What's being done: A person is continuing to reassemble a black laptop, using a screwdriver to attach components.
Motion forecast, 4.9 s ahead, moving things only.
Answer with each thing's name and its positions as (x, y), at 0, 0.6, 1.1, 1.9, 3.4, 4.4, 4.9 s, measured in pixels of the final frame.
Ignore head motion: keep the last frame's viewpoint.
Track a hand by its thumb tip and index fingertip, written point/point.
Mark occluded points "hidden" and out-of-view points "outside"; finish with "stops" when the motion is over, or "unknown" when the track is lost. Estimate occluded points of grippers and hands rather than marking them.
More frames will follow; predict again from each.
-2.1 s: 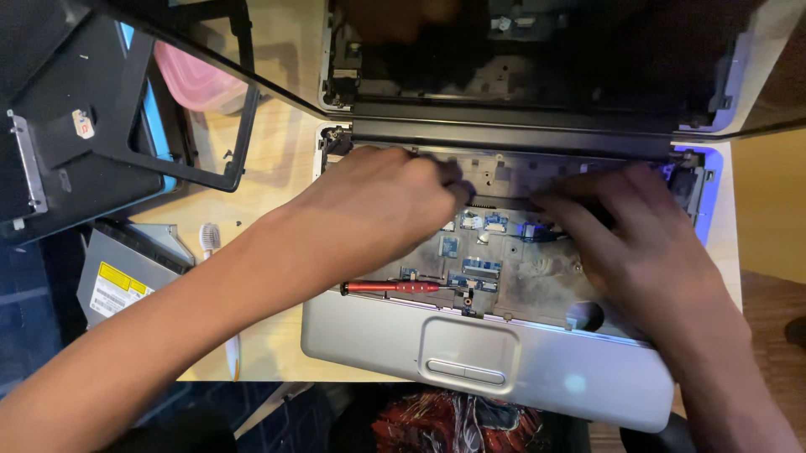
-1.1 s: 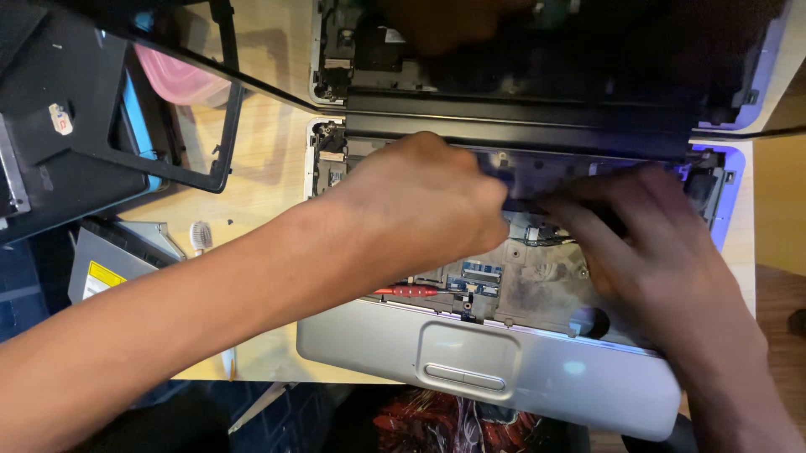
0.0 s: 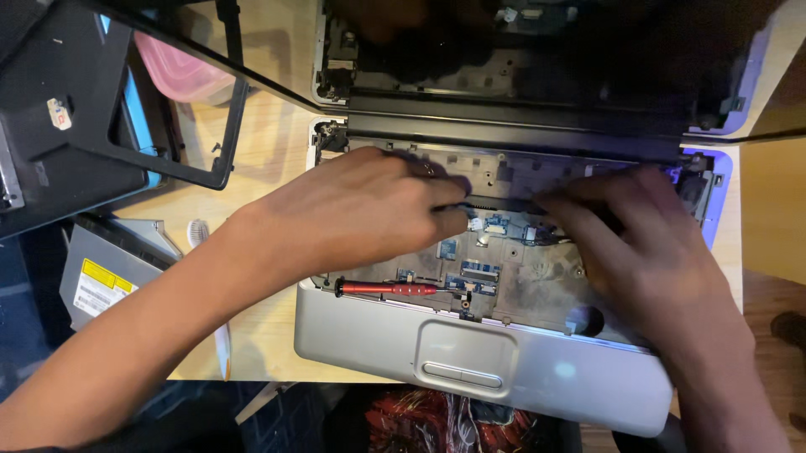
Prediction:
long black laptop speaker bar: (497, 203) (501, 204) (500, 200) (489, 189) (466, 191) (450, 186) (458, 183)
left hand: (408, 223)/(432, 224) (434, 209)/(434, 223) (435, 200)/(429, 219) (389, 175)/(391, 194) (298, 157)/(308, 150) (294, 174)/(312, 161) (315, 161)/(323, 151)

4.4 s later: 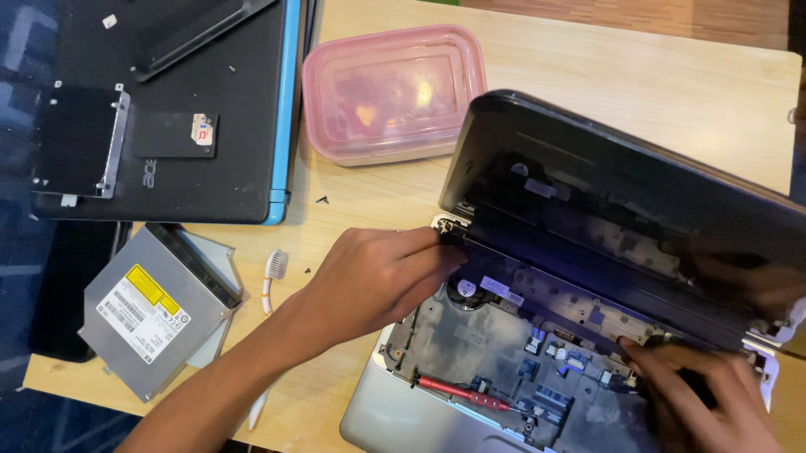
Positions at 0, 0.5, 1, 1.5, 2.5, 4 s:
long black laptop speaker bar: (569, 322) (574, 320) (571, 319) (572, 319) (575, 324) (548, 395)
left hand: (442, 274)/(459, 265) (460, 265)/(468, 258) (446, 262)/(460, 253) (441, 263)/(455, 264) (438, 266)/(451, 260) (447, 367)/(467, 327)
right hand: (647, 383)/(631, 348) (654, 392)/(632, 350) (652, 399)/(634, 350) (654, 388)/(632, 349) (644, 379)/(636, 347) outside/(635, 447)

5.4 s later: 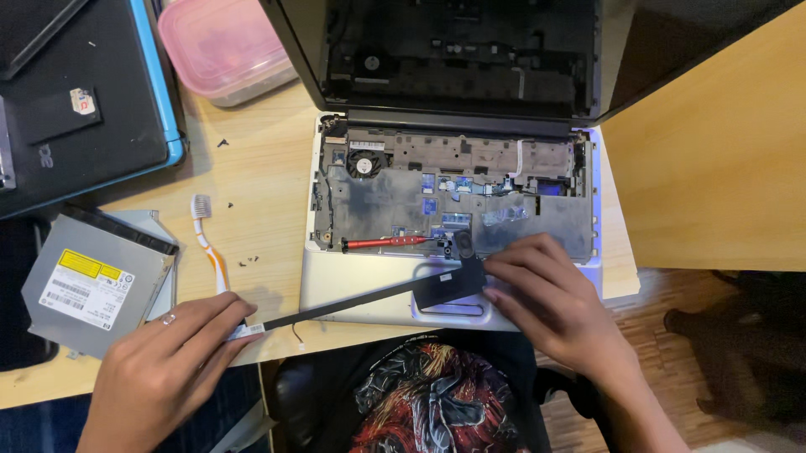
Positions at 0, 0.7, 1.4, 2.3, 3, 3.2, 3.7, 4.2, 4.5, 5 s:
long black laptop speaker bar: (359, 301) (188, 299) (102, 290) (109, 276) (114, 274) (114, 274) (114, 274) hidden hidden hidden
red precision screwdriver: (389, 242) (389, 242) (389, 242) (389, 242) (389, 242) (389, 242) (389, 242) (392, 248) (299, 282) (215, 322)
left hand: (249, 343)/(248, 312) (75, 423)/(57, 399) (50, 400)/(11, 392) (57, 381)/(25, 363) (178, 349)/(181, 345) (361, 327)/(368, 312) (419, 246)/(419, 232) (399, 236)/(397, 237) (303, 286)/(303, 282) (227, 326)/(232, 281)
right hand: (489, 303)/(486, 277) (453, 271)/(445, 256) (488, 236)/(481, 232) (517, 230)/(511, 223) (584, 239)/(576, 228) (592, 234)/(587, 216) (600, 232)/(595, 218) (605, 224)/(606, 208) (596, 234)/(601, 209) (590, 237)/(601, 207)

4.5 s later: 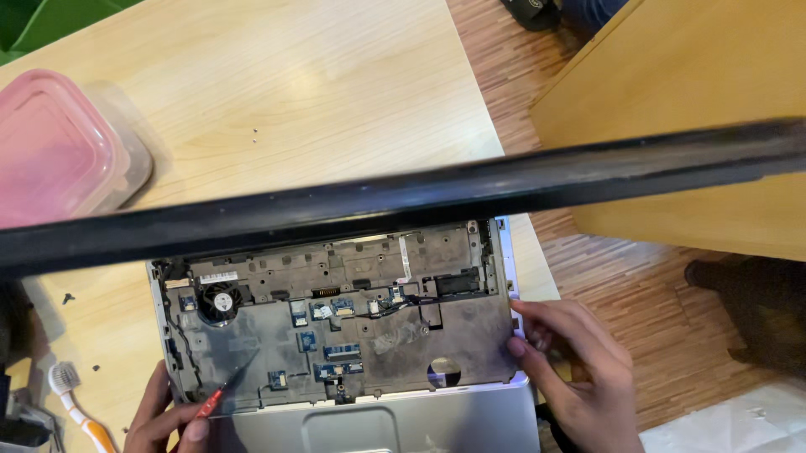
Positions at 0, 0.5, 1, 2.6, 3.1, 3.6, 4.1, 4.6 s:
red precision screwdriver: (208, 406) (166, 420) (174, 411) (249, 428) hidden hidden hidden (220, 443)
left hand: (199, 426)/(206, 413) (172, 430)/(177, 372) (174, 418)/(182, 375) (244, 440)/(213, 374) unknown
right hand: (513, 350)/(517, 316) (507, 353)/(516, 314) (500, 352)/(522, 277) (584, 292)/(580, 246) (741, 293)/(744, 270) (557, 313)/(562, 334) (504, 299)/(510, 244) (501, 315)/(512, 257)

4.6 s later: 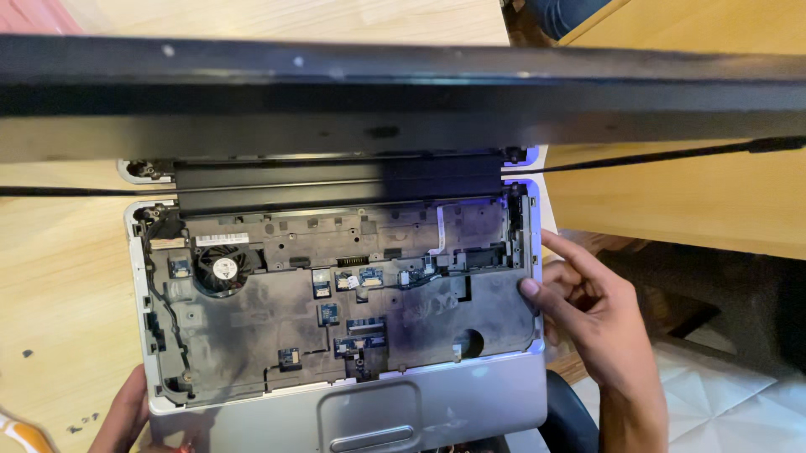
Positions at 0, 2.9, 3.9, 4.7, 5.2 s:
red precision screwdriver: (185, 447) (86, 449) outside outside outside
left hand: outside/(169, 361) (81, 446)/(140, 439) outside/(130, 417) outside/(71, 400) outside/(52, 403)
right hand: (529, 295)/(535, 242) (495, 351)/(513, 312) (498, 308)/(557, 221) (508, 288)/(522, 250) (515, 299)/(542, 246)

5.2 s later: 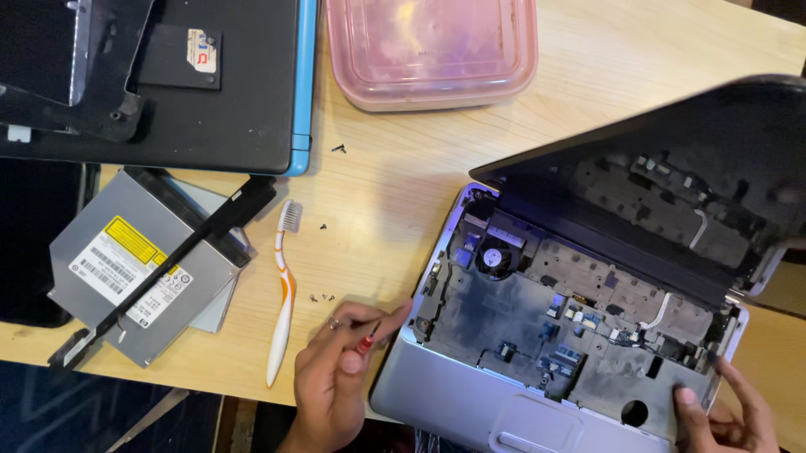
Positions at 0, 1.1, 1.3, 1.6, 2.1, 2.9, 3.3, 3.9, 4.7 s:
red precision screwdriver: (364, 346) (362, 325) (363, 326) (365, 321) (324, 343) (230, 317) (314, 330) (329, 370) (369, 335)
left hand: (352, 357)/(402, 311) (355, 326)/(404, 316) (354, 327)/(405, 320) (355, 327)/(396, 321) (331, 329)/(380, 339) (280, 322)/(299, 322) (321, 338)/(351, 341) (327, 395)/(357, 393) (365, 355)/(375, 384)
right hand: (683, 397)/(725, 365) (677, 395)/(726, 357) (677, 396)/(727, 358) (676, 395)/(730, 356) (676, 428)/(712, 431) (666, 407)/(720, 363) (672, 408)/(728, 361) (728, 401)/(741, 373) outside/(729, 410)

